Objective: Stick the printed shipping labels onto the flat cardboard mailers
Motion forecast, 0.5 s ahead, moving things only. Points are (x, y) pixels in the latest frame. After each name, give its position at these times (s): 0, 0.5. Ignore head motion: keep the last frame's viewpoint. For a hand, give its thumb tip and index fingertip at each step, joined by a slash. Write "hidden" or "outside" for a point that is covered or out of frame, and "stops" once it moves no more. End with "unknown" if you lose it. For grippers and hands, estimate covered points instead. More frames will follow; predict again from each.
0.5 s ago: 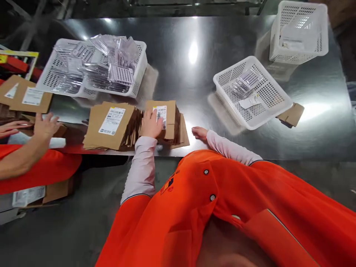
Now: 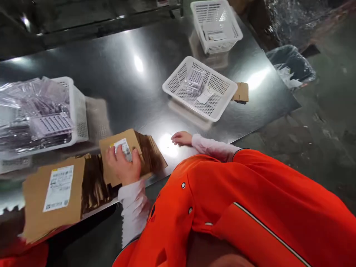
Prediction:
brown cardboard mailer with shipping label: (121, 154) (150, 137)
left hand: (137, 150)/(125, 144) (212, 129)/(211, 127)
right hand: (172, 139)/(172, 139) (223, 83)/(220, 83)

